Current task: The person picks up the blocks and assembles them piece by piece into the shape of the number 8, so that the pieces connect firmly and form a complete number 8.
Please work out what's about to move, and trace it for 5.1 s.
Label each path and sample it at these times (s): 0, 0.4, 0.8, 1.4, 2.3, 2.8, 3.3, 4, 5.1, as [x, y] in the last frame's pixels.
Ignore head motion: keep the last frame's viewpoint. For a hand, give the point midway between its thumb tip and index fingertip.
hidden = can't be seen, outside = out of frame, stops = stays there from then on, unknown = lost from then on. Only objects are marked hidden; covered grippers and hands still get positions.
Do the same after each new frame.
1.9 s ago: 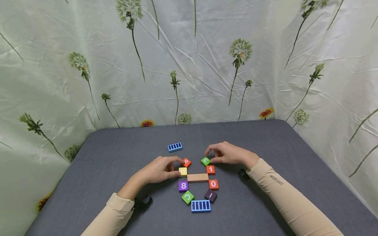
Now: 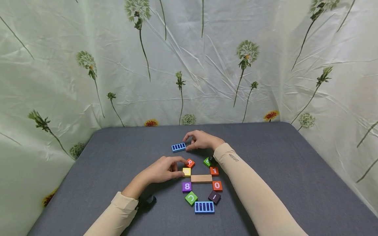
blue slatted rectangular block: [179, 147] [179, 147] [180, 146] [188, 147] [193, 149] stops
right hand: [183, 147] [182, 147] [183, 147] [191, 147] [200, 151] [206, 160] [208, 161] [208, 161] [204, 155]

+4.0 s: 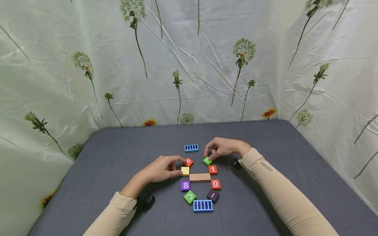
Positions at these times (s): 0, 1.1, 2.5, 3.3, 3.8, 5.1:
blue slatted rectangular block: [191, 148] [191, 148] [192, 149] [198, 152] [199, 152] hidden
right hand: [206, 160] [202, 154] [192, 149] [198, 152] [198, 153] unknown

